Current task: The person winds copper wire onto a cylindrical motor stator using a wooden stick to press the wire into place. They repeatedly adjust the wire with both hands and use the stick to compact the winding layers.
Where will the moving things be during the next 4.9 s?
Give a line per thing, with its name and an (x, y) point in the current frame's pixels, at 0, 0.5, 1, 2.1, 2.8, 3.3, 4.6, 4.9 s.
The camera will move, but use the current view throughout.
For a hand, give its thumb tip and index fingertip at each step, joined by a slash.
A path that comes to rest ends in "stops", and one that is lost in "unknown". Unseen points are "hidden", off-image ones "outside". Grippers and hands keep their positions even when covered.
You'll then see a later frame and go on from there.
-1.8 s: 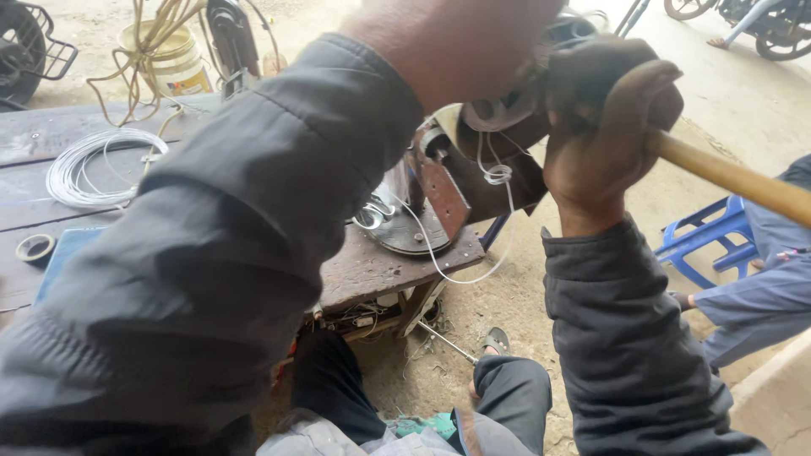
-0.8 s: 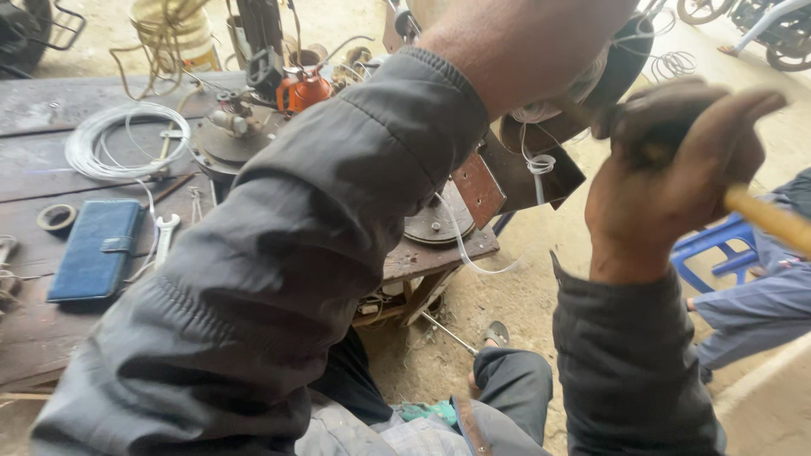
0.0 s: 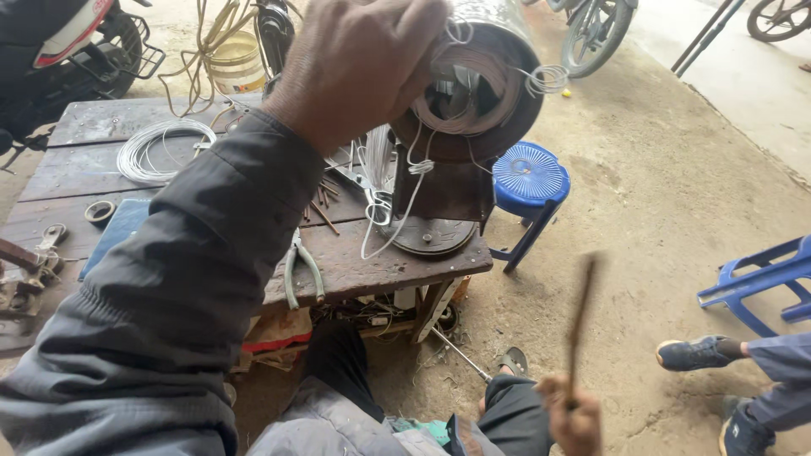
long bamboo stick: (574, 361) (658, 362) (625, 248) (371, 249) (352, 265) stops
cylindrical motor stator with windings: (471, 70) (465, 69) (462, 55) (475, 117) (475, 117) (475, 117) (465, 86) (495, 77)
dark-handled pliers: (300, 262) (300, 262) (300, 262) (300, 262) (300, 262) (299, 260) (618, 332) (627, 215)
metal scissors: (370, 196) (370, 196) (370, 196) (370, 196) (359, 189) (363, 212) (380, 239) (380, 239)
left hand: (431, 46)/(423, 24) (448, 79)/(397, 7) (427, 68)/(387, 11) (271, 270)/(266, 266) (293, 294)/(280, 270) (308, 261)/(287, 240) (420, 133)/(386, 44) (477, 148)/(443, 60)
right hand: (546, 376)/(537, 376) (778, 402)/(689, 388) (653, 202)/(543, 177) (388, 264)/(384, 246) (361, 209)/(364, 196) (372, 235)/(380, 226) (581, 366)/(580, 340) (622, 262)/(645, 238)

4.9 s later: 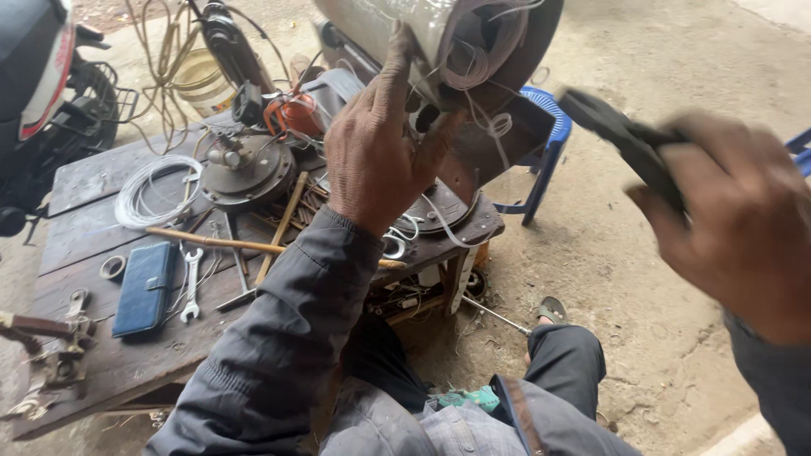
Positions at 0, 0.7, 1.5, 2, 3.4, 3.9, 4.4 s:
cylindrical motor stator with windings: (456, 32) (412, 12) outside outside hidden hidden hidden
dark-handled pliers: (634, 146) (544, 34) (548, 34) (541, 35) (452, 262) (454, 262) (515, 82)
folded white insulation strip: hidden hidden hidden hidden (409, 241) (362, 236) (315, 230)
right hand: (638, 198)/(658, 167) (602, 43)/(627, 44) (582, 28)/(598, 34) (577, 43)/(580, 44) (471, 293)/(480, 283) (476, 288)/(487, 285) (587, 125)/(608, 113)

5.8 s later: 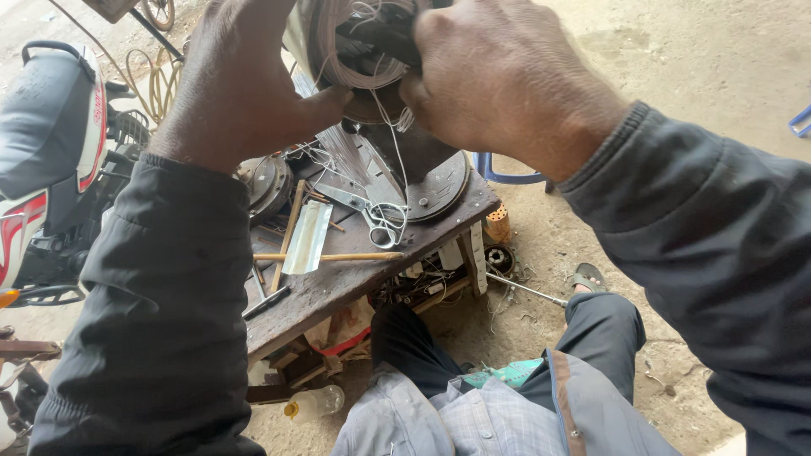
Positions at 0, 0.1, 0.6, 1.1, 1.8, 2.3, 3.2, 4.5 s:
cylindrical motor stator with windings: (361, 38) (358, 39) (373, 43) (390, 51) (386, 54) (381, 67) (386, 68) (384, 73)
dark-handled pliers: (395, 38) (389, 41) (404, 46) (414, 51) (418, 61) (419, 63) (420, 66) (450, 54)
left hand: (343, 94)/outside (353, 98)/outside (381, 103)/(345, 12) (371, 81)/(352, 14) (368, 90)/(336, 11) (321, 70)/(331, 54) (369, 87)/(345, 47) (341, 45)/(330, 46)
right hand: (413, 83)/(445, 57) (414, 79)/(439, 48) (441, 90)/(446, 43) (435, 86)/(423, 33) (453, 89)/(455, 55) unknown

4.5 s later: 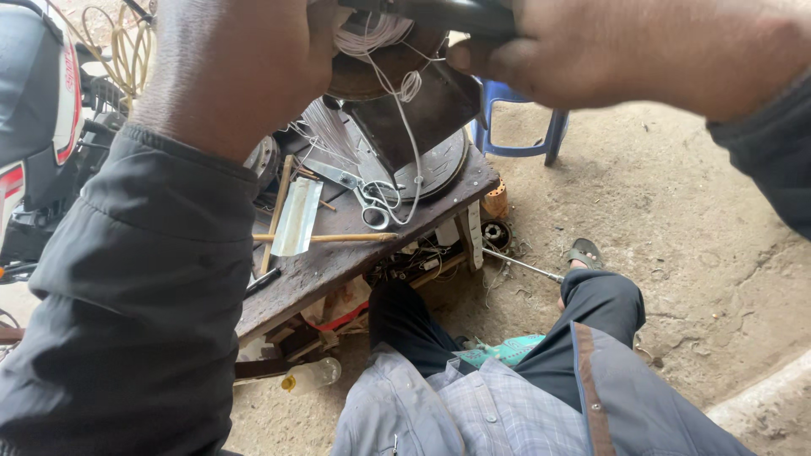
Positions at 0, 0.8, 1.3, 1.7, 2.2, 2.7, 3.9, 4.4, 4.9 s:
cylindrical motor stator with windings: (374, 38) (384, 49) (391, 56) (391, 56) (391, 56) (391, 56) (391, 56) (391, 56) outside
dark-handled pliers: (450, 15) (621, 299) (474, 216) (484, 176) (447, 181) (416, 179) stops
folded white insulation strip: hidden (387, 263) (389, 183) (396, 175) (384, 237) (337, 203) (299, 192) stops
right hand: (477, 72)/(495, 62) (630, 333)/(647, 302) (476, 236)/(481, 242) (487, 199)/(501, 203) (442, 199)/(450, 182) (436, 183)/(441, 168) (420, 123)/(423, 63) (438, 121)/(436, 100) (401, 107)/(382, 38)

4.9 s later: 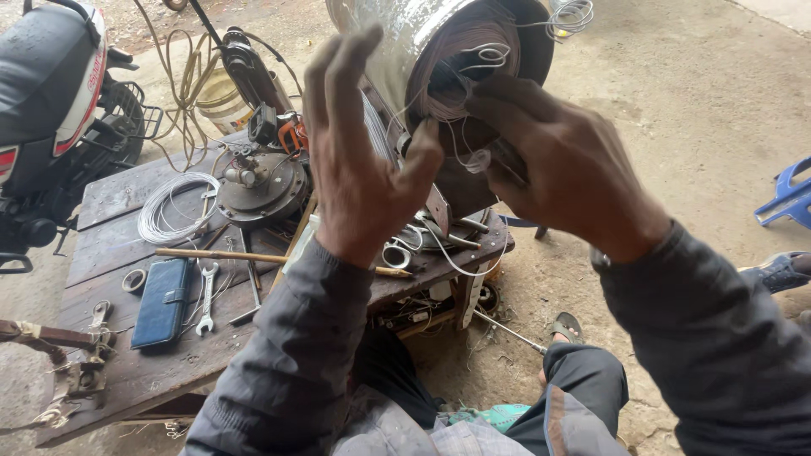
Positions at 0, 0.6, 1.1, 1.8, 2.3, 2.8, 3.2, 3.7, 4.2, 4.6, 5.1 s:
cylindrical motor stator with windings: (454, 48) (422, 70) (388, 78) (439, 118) (466, 107) stops
folded white insulation strip: (302, 247) (302, 247) (302, 247) (302, 247) (302, 247) (322, 235) (365, 205) (348, 222) stops
left hand: (428, 113)/(372, 46) (380, 88)/outside (368, 80)/(331, 36) (253, 185)/(246, 162) (266, 281)/(257, 275) (323, 248)/(321, 233) (397, 219)/(375, 210) (328, 268)/(315, 254) (335, 231)/(311, 237) (320, 226)/(308, 237) (329, 275)/(324, 276)
right hand: (477, 165)/(479, 108) (429, 140)/(422, 104) (405, 164)/(405, 134) (416, 186)/(423, 171) (481, 335)/(478, 305) (429, 364)/(425, 334) (442, 371)/(436, 342) (478, 374)/(476, 349) (464, 386)/(462, 360) (470, 392)/(468, 365) (467, 336)/(459, 304)

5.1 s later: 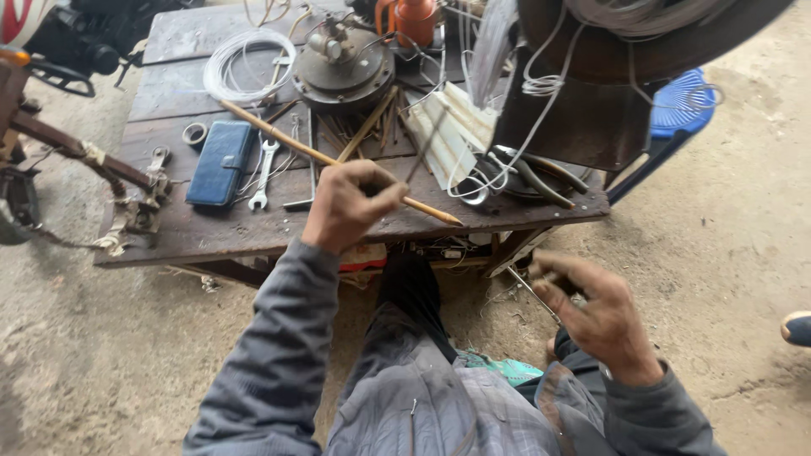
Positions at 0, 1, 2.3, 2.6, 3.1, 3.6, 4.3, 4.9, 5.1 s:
cylindrical motor stator with windings: (646, 28) outside outside outside outside outside outside outside outside
thin wooden wedge stick: (424, 149) (737, 136) (673, 26) (647, 32) (642, 34) (654, 27) hidden hidden hidden
left hand: (404, 187)/(397, 187) (612, 113)/(622, 14) (624, 140)/(613, 69) (626, 141)/(602, 80) (589, 126)/(603, 59) (583, 139)/(606, 92) (612, 136)/(604, 119) (617, 136)/(604, 116) (598, 138)/(593, 114)
right hand: (534, 296)/(534, 260) (735, 194)/(789, 188) (694, 48)/(691, 25) (688, 81)/(649, 47) (688, 80)/(656, 43) (694, 79)/(672, 33) (658, 41)/(650, 7) (669, 41)/(669, 9) (657, 37)/(650, 12)

